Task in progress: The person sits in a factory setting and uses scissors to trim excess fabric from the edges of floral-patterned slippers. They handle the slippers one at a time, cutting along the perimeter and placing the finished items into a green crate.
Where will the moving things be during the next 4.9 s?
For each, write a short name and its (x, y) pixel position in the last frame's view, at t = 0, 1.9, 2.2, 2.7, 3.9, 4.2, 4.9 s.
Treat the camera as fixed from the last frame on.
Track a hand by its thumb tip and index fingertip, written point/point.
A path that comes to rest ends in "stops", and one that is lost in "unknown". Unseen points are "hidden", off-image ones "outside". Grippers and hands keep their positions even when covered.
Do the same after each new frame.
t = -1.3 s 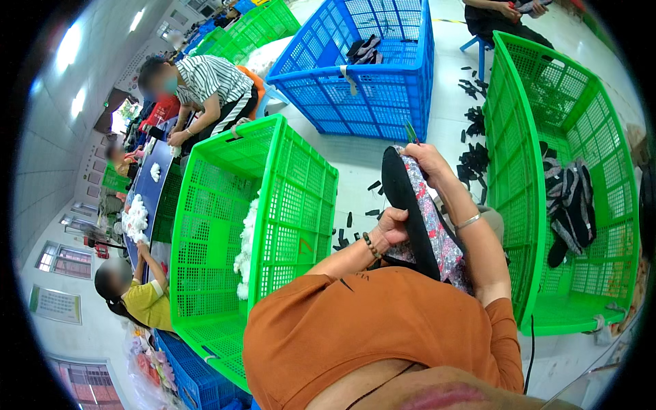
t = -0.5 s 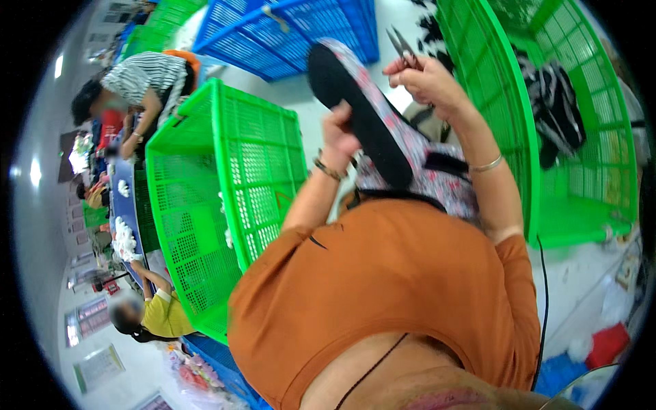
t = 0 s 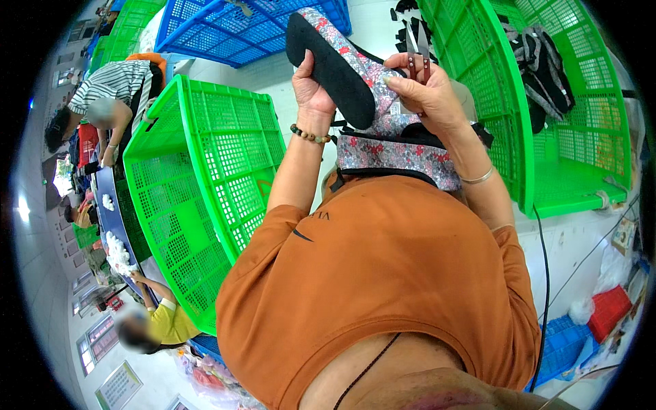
floral slipper with black sole: (343, 72) (332, 77) (333, 80) (357, 74) (374, 98) (393, 121) (407, 136)
small scissors (thread snips): (418, 49) (478, 33) (463, 44) (459, 62) (477, 70) (393, 47) (411, 51)
left hand: (306, 51)/(325, 41) (349, 105)/(348, 77) (347, 106)/(345, 80) (360, 87)/(375, 67) (312, 46)/(309, 33) (337, 54)/(340, 51) (356, 67)/(369, 66)
right hand: (391, 80)/(387, 70) (440, 36)/(440, 38) (434, 46)/(430, 48) (436, 73)/(437, 69) (444, 74)/(450, 59) (382, 74)/(378, 53) (399, 77)/(394, 72)

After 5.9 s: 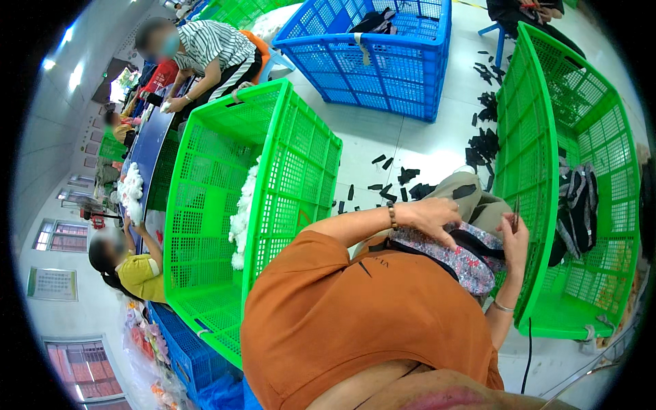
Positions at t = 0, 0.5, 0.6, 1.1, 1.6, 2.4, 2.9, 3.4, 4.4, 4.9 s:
floral slipper with black sole: (443, 256) (442, 244) (443, 223) (459, 207) (455, 203) (489, 174) (482, 164) (487, 170) (480, 205) (458, 189)
small scissors (thread snips): (516, 215) (525, 214) (528, 218) (533, 196) (520, 186) (523, 187) (522, 178) (524, 186) (535, 190) (489, 196)
left hand: (452, 247)/(454, 226) (436, 241)/(430, 220) (433, 218)/(430, 206) (444, 210)/(453, 202) (432, 210)/(448, 198) (441, 206)/(449, 164) (428, 202)/(438, 160) (433, 206)/(443, 164) (446, 220)/(458, 191) (445, 207)/(447, 171)
right hand: (506, 219)/(504, 217) (515, 212)/(513, 210) (518, 212)/(515, 210) (527, 203)/(517, 192) (506, 177)/(503, 179) (501, 181)/(502, 184) (514, 185)/(525, 188) (517, 189)/(523, 194) (512, 188)/(511, 179) (481, 203)/(496, 205)

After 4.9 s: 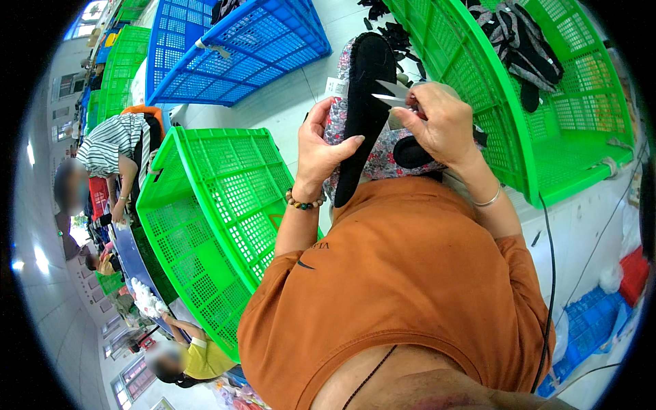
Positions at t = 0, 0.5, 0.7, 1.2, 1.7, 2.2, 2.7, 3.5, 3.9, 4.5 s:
floral slipper with black sole: (357, 115) (360, 116) (357, 117) (344, 101) (351, 118) (338, 100) (333, 98) (330, 94) (330, 100) (323, 101)
small scissors (thread snips): (400, 96) (395, 77) (400, 81) (392, 119) (394, 85) (374, 120) (370, 120) (360, 116) (365, 116) (363, 121)
left hand: (363, 139)/(343, 100) (368, 141)/(346, 101) (365, 136)/(344, 98) (328, 95)/(333, 88) (323, 99)/(350, 95) (301, 96)/(329, 84) (298, 96)/(325, 84) (298, 96)/(323, 85) (302, 99)/(331, 91) (300, 101)/(335, 90)
right hand: (394, 111)/(416, 99) (389, 91)/(413, 93) (391, 96)/(415, 95) (374, 144)/(381, 103) (375, 108)/(385, 96) (374, 138)/(392, 121) (370, 139)/(390, 121) (362, 134)/(383, 115) (366, 135)/(384, 117) (362, 137)/(381, 122)

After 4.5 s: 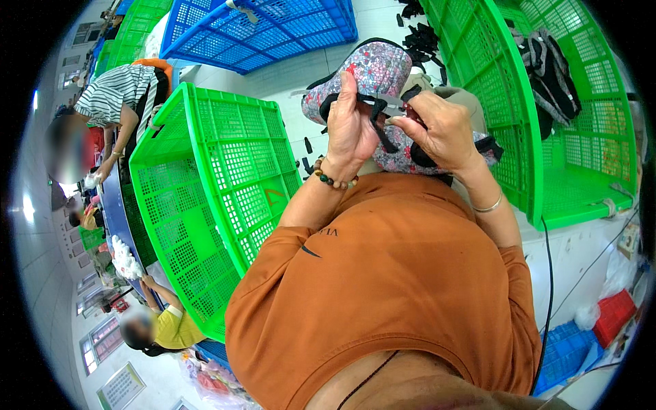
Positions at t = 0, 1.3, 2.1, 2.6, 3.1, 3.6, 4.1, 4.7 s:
floral slipper with black sole: (361, 78) (364, 72) (349, 93) (372, 110) (383, 105) (382, 87) (394, 99) (395, 109)
small scissors (thread snips): (398, 107) (393, 97) (432, 87) (412, 95) (424, 84) (438, 74) (452, 63) (454, 73)
left hand: (338, 72)/(376, 70) (329, 67)/(362, 53) (397, 131)/(403, 117) (420, 177)/(428, 159) (423, 192)/(431, 171) (411, 140)/(402, 114) (401, 136)/(398, 122) (398, 142)/(402, 123)
right hand: (394, 122)/(414, 112) (391, 113)/(408, 106) (444, 85)/(429, 95) (425, 112)/(400, 102) (410, 136)/(390, 102) (402, 129)/(391, 101) (431, 86)/(433, 81) (435, 87)/(432, 84)

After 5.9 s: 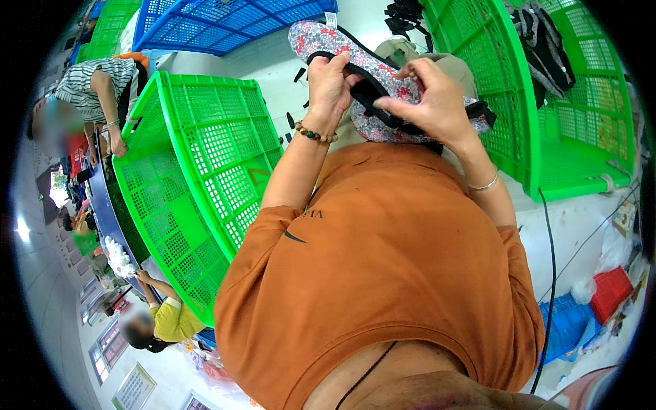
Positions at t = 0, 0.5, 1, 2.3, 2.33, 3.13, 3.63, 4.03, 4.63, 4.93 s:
floral slipper with black sole: (359, 72) (384, 55) (423, 36) (405, 87) (405, 87) outside hidden hidden hidden hidden
floral slipper with black sole: (412, 125) (412, 125) (412, 125) (412, 125) (412, 125) (412, 125) (427, 115) (414, 100) (364, 76) (361, 46)
small scissors (thread snips): (402, 70) (428, 57) (397, 76) (383, 43) (383, 43) (468, 58) (476, 77) (480, 89) (423, 69) (419, 62)
left hand: (347, 50)/(349, 52) (375, 75)/(361, 67) (375, 88)/(377, 82) (345, 72)/(361, 69) (344, 73)/(361, 69) outside (435, 147)/(441, 127) (429, 127)/(443, 125) (384, 111)/(388, 87) (390, 92)/(391, 64)
right hand: (386, 99)/(406, 75) (419, 72)/(428, 80) (398, 86)/(408, 87) (386, 65)/(381, 55) (387, 65)/(381, 55) (455, 65)/(453, 59) (490, 92)/(491, 93) (478, 95)/(470, 102) (415, 87)/(406, 79) (406, 70)/(407, 56)

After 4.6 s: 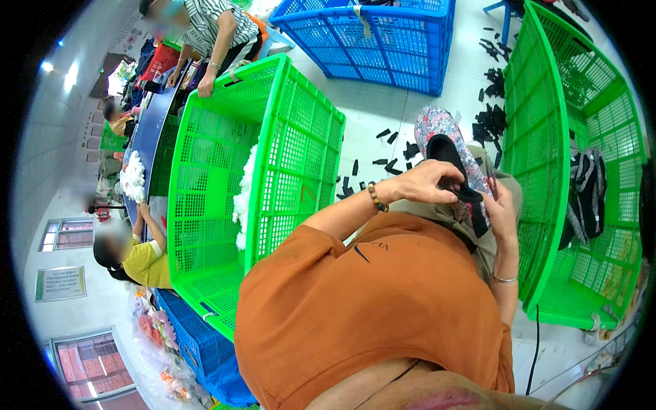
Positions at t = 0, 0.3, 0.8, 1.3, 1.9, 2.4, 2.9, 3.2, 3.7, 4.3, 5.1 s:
floral slipper with black sole: (451, 166) (461, 143) (474, 168) (482, 160) (489, 159) (481, 162) (472, 146) (479, 146) (483, 147) stops
small scissors (thread snips): (491, 180) (491, 174) (494, 174) (497, 174) (503, 180) (507, 167) (477, 179) (479, 176) (477, 172) stops
left hand: (451, 199)/(462, 182) (463, 187)/(472, 166) (465, 197)/(470, 177) (469, 182)/(474, 167) (474, 164)/(477, 138) (453, 127)/(476, 136) (447, 126)/(462, 128) (456, 132)/(466, 134) stops
right hand: (480, 191)/(476, 183) (480, 176)/(485, 165) (479, 167)/(475, 160) (491, 175)/(489, 170) (483, 193)/(495, 174) (482, 172)/(492, 163) (472, 188)/(483, 187) (472, 186)/(486, 189) (469, 179)/(485, 184) (479, 177)/(489, 183) (477, 183)/(491, 188)

